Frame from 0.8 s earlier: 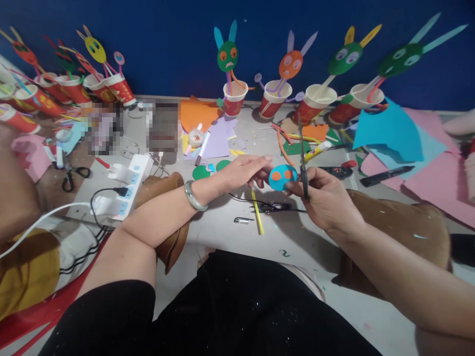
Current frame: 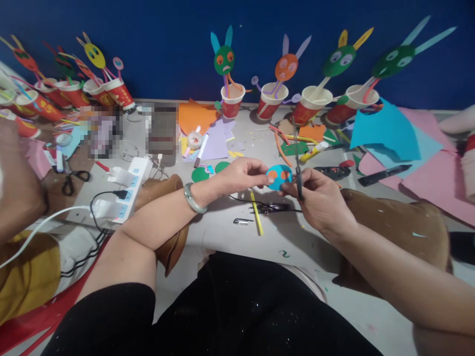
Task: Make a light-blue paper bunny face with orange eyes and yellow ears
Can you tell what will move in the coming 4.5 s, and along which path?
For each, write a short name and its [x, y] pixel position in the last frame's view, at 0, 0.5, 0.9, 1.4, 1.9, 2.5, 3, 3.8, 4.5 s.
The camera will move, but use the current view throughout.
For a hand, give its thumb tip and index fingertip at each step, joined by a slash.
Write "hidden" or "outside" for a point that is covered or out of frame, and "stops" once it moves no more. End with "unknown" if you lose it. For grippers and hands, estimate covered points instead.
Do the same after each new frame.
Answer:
light-blue paper oval with orange eyes: [278, 177] [278, 183] [279, 189] [278, 157] [276, 156] stops
large black-handled scissors: [298, 168] [299, 173] [307, 167] [300, 185] [297, 181] stops
left hand: [278, 181]/[267, 182] [280, 178]/[268, 181] [285, 200]/[273, 195] [283, 166]/[274, 168] [284, 169]/[274, 168] stops
right hand: [275, 186]/[300, 185] [279, 190]/[303, 187] [285, 184]/[306, 183] [300, 197]/[321, 197] [300, 194]/[320, 195] [299, 194]/[318, 196] [301, 194]/[319, 197] stops

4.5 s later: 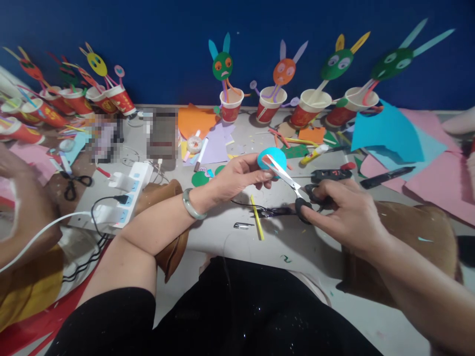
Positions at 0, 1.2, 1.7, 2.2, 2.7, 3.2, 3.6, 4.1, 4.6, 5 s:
light-blue paper oval with orange eyes: [272, 162] [272, 165] [273, 161] [275, 162] [274, 164] [274, 165] [274, 167] [277, 171] stops
large black-handled scissors: [295, 187] [297, 193] [343, 180] [302, 190] [301, 189] [303, 190] [304, 191] [308, 194] [314, 197] [345, 198]
left hand: [284, 174]/[273, 173] [281, 177]/[277, 174] [280, 171]/[272, 171] [280, 172]/[272, 175] [283, 174]/[273, 176] [283, 175]/[276, 176] [283, 176]/[276, 177] [287, 180]/[278, 181] [286, 185]/[280, 185] [280, 181]/[274, 181]
right hand: [300, 201]/[319, 204] [294, 206]/[320, 211] [318, 203]/[332, 206] [305, 203]/[325, 206] [305, 203]/[325, 206] [306, 204]/[324, 207] [308, 203]/[329, 209] [312, 204]/[334, 209] [319, 207]/[342, 210] [332, 216]/[364, 212]

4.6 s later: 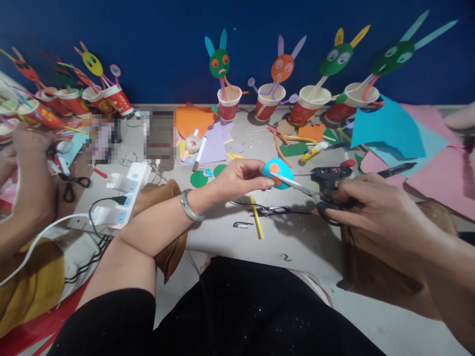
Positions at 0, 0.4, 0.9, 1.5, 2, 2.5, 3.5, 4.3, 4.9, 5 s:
light-blue paper oval with orange eyes: [278, 173] [278, 170] [258, 170] [258, 178] stops
large black-handled scissors: [313, 195] [345, 196] [301, 238] [291, 229] stops
left hand: [285, 184]/[279, 184] [279, 179]/[273, 180] [254, 174]/[251, 174] [258, 180]/[261, 176] [255, 177]/[255, 177] [258, 193]/[255, 183] [258, 195]/[254, 188] [259, 194]/[255, 187] [258, 197]/[253, 191] [258, 196]/[252, 191]
right hand: [319, 205]/[342, 208] [332, 214]/[364, 210] [315, 239]/[324, 236] [303, 229]/[301, 222] [264, 215]/[266, 198] [265, 215]/[268, 197] [260, 209]/[264, 194] [260, 210]/[265, 195] stops

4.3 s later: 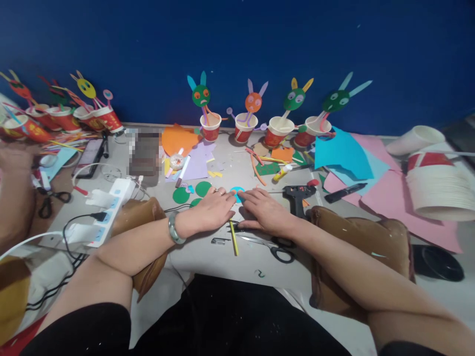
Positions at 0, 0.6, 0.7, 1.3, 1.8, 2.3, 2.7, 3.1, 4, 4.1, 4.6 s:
black pen with clear barrel: [301, 166] [301, 166] [301, 166] [301, 166] [302, 165] [307, 160] [354, 159] [310, 179] [253, 205] [252, 204] [265, 197]
left hand: [235, 209]/[233, 203] [235, 212]/[231, 206] [235, 212]/[231, 207] [236, 203]/[231, 201] [235, 199]/[226, 203] [231, 209]/[230, 201] [236, 215]/[235, 197] [238, 217]/[237, 198] [237, 229]/[239, 198] [236, 228]/[239, 199] [238, 234]/[238, 203]
right hand: [237, 225]/[243, 211] [237, 227]/[244, 212] [237, 226]/[244, 212] [308, 184]/[314, 188] [299, 165]/[306, 165] [305, 159]/[317, 162] [329, 165]/[341, 164] unknown

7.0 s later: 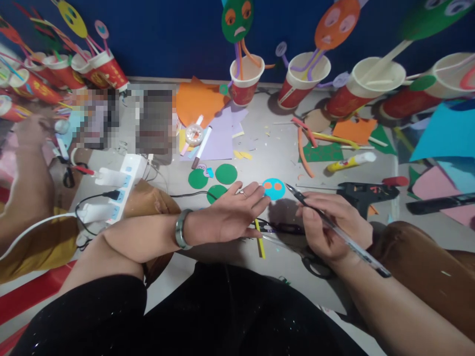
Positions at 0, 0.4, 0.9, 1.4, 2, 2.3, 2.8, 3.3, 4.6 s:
black pen with clear barrel: [338, 231] [343, 220] [341, 220] [316, 215] [306, 209] [305, 208] [305, 209] [305, 207] [309, 207]
right hand: [300, 207]/[300, 202] [305, 199]/[305, 193] [303, 198]/[304, 193] [286, 200]/[284, 195] [281, 198]/[280, 192] [280, 197]/[279, 192] [279, 198]/[279, 193] [280, 196]/[279, 191] [282, 195]/[283, 191]

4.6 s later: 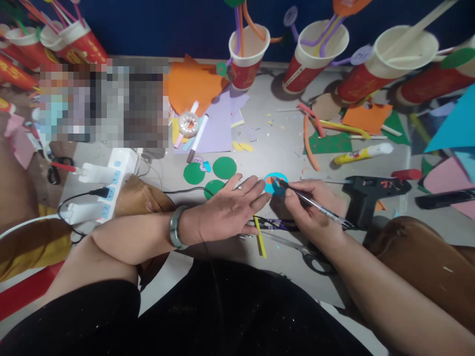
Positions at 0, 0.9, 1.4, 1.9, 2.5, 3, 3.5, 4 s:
black pen with clear barrel: [313, 203] [313, 202] [313, 204] [313, 204] [325, 206] [330, 203] [323, 202] [325, 202]
right hand: [285, 190]/[285, 186] [284, 190]/[286, 188] [285, 191]/[286, 190] [285, 191]/[287, 191] [292, 189]/[296, 187] [297, 186]/[300, 188] [291, 188]/[292, 188] [292, 188]/[295, 188]

